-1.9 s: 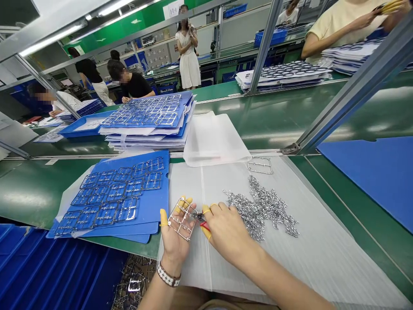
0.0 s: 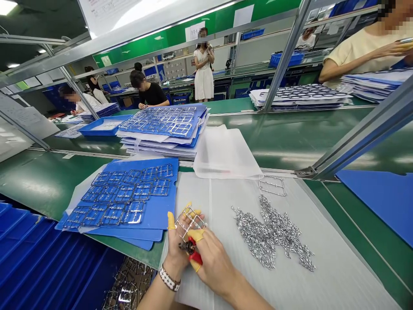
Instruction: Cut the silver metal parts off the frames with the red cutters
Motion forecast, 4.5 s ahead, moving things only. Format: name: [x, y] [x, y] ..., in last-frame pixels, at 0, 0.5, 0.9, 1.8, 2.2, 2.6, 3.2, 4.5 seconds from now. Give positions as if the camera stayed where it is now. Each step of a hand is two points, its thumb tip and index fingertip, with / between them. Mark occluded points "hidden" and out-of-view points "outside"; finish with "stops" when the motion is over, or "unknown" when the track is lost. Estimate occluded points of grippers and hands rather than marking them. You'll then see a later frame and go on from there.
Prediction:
red-handled cutters: [192, 251] [198, 239] [199, 239] [206, 229] [206, 230] [206, 230] [212, 235] [203, 242]
silver parts frame: [190, 224] [189, 230] [190, 230] [195, 234] [196, 234] [196, 235] [194, 235] [191, 229]
left hand: [171, 211]/[190, 203] [173, 216]/[191, 208] [175, 217]/[193, 208] [176, 217]/[197, 209] [177, 218]/[196, 210] [178, 219]/[197, 211] [173, 215]/[194, 209] [170, 214]/[191, 206]
right hand: [196, 247]/[188, 234] [199, 238]/[198, 227] [200, 238]/[199, 227] [207, 229]/[209, 223] [207, 228]/[209, 222] [208, 230]/[209, 224] [215, 236]/[216, 230] [205, 242]/[206, 234]

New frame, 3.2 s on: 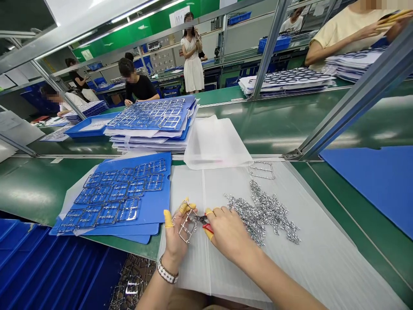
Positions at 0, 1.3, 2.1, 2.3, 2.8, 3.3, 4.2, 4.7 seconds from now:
red-handled cutters: [206, 224] [198, 231] [204, 231] [214, 225] [221, 233] [230, 232] [216, 228] [218, 231]
silver parts frame: [188, 226] [186, 220] [185, 221] [187, 222] [183, 229] [178, 228] outside hidden
left hand: [166, 209]/[187, 201] [164, 208]/[184, 198] [165, 208]/[183, 199] [173, 206]/[188, 199] [177, 208]/[195, 207] [170, 202]/[190, 204] outside/[99, 288] [79, 268]/[76, 259]
right hand: [209, 224]/[209, 218] [199, 231]/[201, 223] [208, 232]/[206, 226] [212, 229]/[209, 220] [214, 232]/[212, 221] [222, 229]/[223, 216] [215, 234]/[210, 224] unknown

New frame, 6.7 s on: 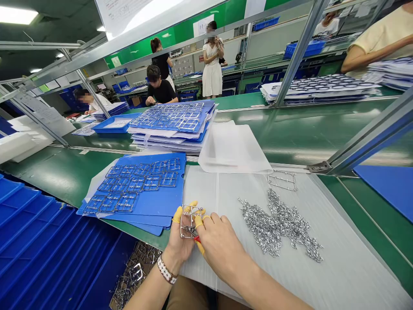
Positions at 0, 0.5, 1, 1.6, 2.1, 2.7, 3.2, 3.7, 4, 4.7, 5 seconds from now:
red-handled cutters: [196, 236] [202, 229] [207, 225] [215, 224] [216, 226] [219, 233] [213, 238] [217, 221] [220, 210] [205, 232] [202, 231]
silver parts frame: [191, 223] [194, 223] [199, 224] [199, 225] [201, 225] [200, 224] [200, 224] [206, 222] [204, 210] [192, 222] [193, 223]
left hand: [184, 206]/[197, 202] [188, 207]/[200, 203] [194, 207]/[205, 204] [192, 207]/[206, 206] [192, 209]/[208, 215] [192, 208]/[207, 214] [193, 208]/[211, 213] [212, 229]/[202, 200] [205, 220]/[193, 193] [177, 203]/[191, 198] [178, 205]/[195, 201]
right hand: [203, 235]/[200, 230] [207, 228]/[205, 221] [213, 224]/[211, 219] [219, 222]/[217, 216] [224, 226]/[221, 222] [226, 231]/[221, 222] [224, 240]/[219, 235] unknown

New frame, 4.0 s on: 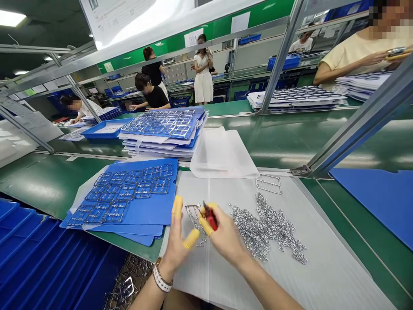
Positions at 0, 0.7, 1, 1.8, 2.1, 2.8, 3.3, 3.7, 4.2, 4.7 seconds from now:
red-handled cutters: [210, 216] [196, 239] [193, 238] [196, 235] [200, 227] [205, 228] [203, 233] [198, 241] [198, 241] [220, 234]
silver parts frame: [195, 217] [183, 230] [184, 230] [183, 228] [187, 230] [185, 229] [187, 228] [185, 226] [185, 226] hidden
left hand: [196, 227]/[184, 200] [167, 211]/[183, 205] [169, 213]/[186, 207] [168, 212]/[185, 205] [171, 212]/[188, 206] [169, 211]/[187, 206] stops
right hand: [200, 218]/[199, 214] [197, 239]/[195, 229] [193, 239]/[194, 229] [197, 235]/[199, 229] [201, 226]/[203, 220] [205, 228]/[207, 222] [206, 233]/[208, 228] [201, 242]/[202, 232] [204, 240]/[204, 234] [218, 237]/[213, 220]

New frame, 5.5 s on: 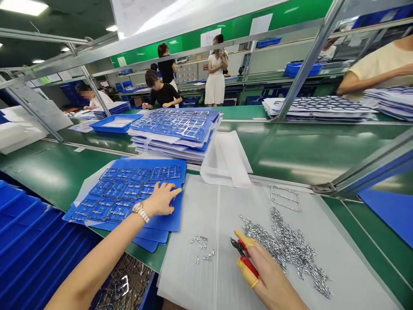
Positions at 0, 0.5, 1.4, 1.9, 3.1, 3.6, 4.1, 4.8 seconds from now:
red-handled cutters: [244, 254] [233, 257] [202, 243] [204, 245] [207, 244] [212, 237] stops
silver parts frame: [168, 189] [173, 201] [192, 236] [193, 237] [194, 237] [197, 239] stops
left hand: [173, 207]/[183, 189] [179, 206]/[177, 186] [179, 215]/[198, 211] [181, 219]/[198, 213] [180, 218]/[197, 211] [183, 219]/[203, 215] stops
right hand: [244, 258]/[234, 235] [234, 261]/[229, 242] [204, 243]/[203, 233] [203, 247]/[205, 241] [209, 246]/[208, 238] [212, 237]/[213, 229] [213, 236]/[215, 232] [215, 238]/[216, 233]

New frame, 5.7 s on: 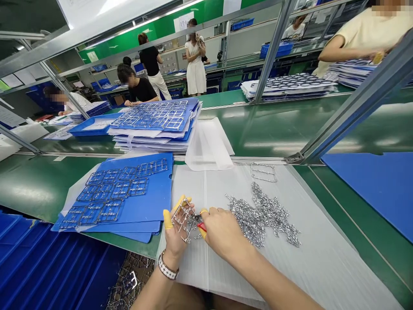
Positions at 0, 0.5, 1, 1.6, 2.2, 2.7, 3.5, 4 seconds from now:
red-handled cutters: [200, 223] [196, 231] [206, 216] [188, 244] [188, 227] [191, 227] stops
left hand: [166, 208]/[184, 199] [164, 205]/[182, 197] [178, 219]/[182, 196] [166, 201]/[179, 192] [160, 207]/[183, 199] [165, 208]/[185, 199] stops
right hand: [204, 224]/[206, 220] [199, 232]/[200, 224] [198, 219]/[201, 218] [194, 236]/[183, 235] [187, 228]/[187, 214] [189, 230]/[190, 218] [191, 229]/[192, 219] [192, 228]/[193, 218]

